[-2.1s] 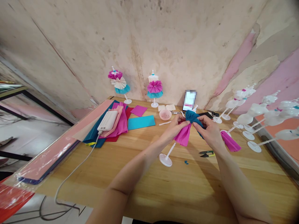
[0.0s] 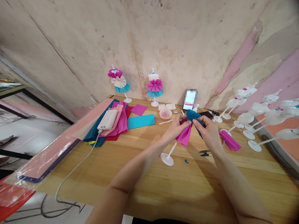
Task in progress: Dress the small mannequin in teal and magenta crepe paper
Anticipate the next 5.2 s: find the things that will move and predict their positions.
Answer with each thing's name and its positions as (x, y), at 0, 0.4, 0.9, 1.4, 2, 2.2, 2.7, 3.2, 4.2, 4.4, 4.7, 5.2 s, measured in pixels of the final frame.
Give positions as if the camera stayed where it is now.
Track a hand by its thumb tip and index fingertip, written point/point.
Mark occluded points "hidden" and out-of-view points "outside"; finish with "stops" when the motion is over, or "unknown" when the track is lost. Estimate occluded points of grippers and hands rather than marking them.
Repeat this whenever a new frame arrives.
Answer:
small white mannequin with magenta paper skirt: (185, 134) (185, 135) (185, 134) (184, 134) (185, 135) (185, 135) (179, 129) (179, 134) (192, 145) (191, 144) (179, 129) (185, 133)
dark teal crepe paper strip: (194, 116) (194, 117) (194, 116) (193, 116) (194, 117) (194, 117) (193, 116) (191, 122) (209, 128) (208, 127) (193, 113) (194, 115)
left hand: (192, 121)/(187, 120) (192, 123)/(187, 120) (191, 122)/(187, 121) (191, 121)/(187, 120) (192, 122)/(189, 121) (193, 122)/(189, 121) (186, 116)/(187, 115) (183, 120)/(191, 120) (208, 138)/(202, 130) (205, 135)/(200, 128) (184, 114)/(186, 112) (190, 119)/(190, 119)
right hand: (195, 121)/(196, 125) (195, 120)/(197, 125) (194, 121)/(196, 125) (195, 121)/(196, 124) (195, 121)/(197, 123) (195, 121)/(197, 123) (200, 121)/(199, 118) (205, 125)/(204, 120) (208, 123)/(206, 118) (207, 121)/(205, 117) (207, 120)/(205, 115) (200, 123)/(202, 116)

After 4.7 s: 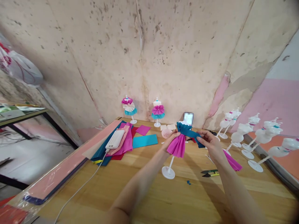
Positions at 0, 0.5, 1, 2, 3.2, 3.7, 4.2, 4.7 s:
small white mannequin with magenta paper skirt: (178, 145) (183, 149) (185, 151) stops
left hand: (181, 133)/(183, 131) (186, 137)/(187, 137) (188, 139)/(187, 138) (187, 138)/(185, 139) (190, 141)/(186, 139) (190, 142)/(186, 140) (187, 139)/(184, 140) (188, 140)/(186, 140)
right hand: (199, 137)/(198, 133) (194, 140)/(196, 135) (194, 140)/(195, 140) stops

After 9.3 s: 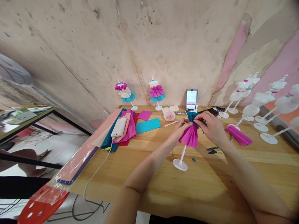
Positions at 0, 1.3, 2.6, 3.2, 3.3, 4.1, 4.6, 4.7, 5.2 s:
dark teal crepe paper strip: (192, 116) (193, 118) (196, 119) (200, 119) (199, 118) (194, 116) (192, 114) (191, 114) (193, 115)
right hand: (197, 120)/(196, 121) (198, 120)/(195, 121) (204, 114)/(205, 113) (198, 123)/(201, 116) (200, 120)/(205, 115) (194, 121)/(199, 119) (197, 119)/(198, 119) stops

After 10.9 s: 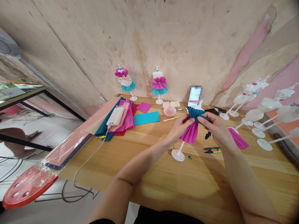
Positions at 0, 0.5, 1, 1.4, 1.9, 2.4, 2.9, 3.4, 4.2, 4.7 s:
right hand: (199, 118)/(199, 121) (200, 118)/(201, 121) (197, 118)/(201, 121) (203, 114)/(205, 118) (199, 119)/(202, 119) stops

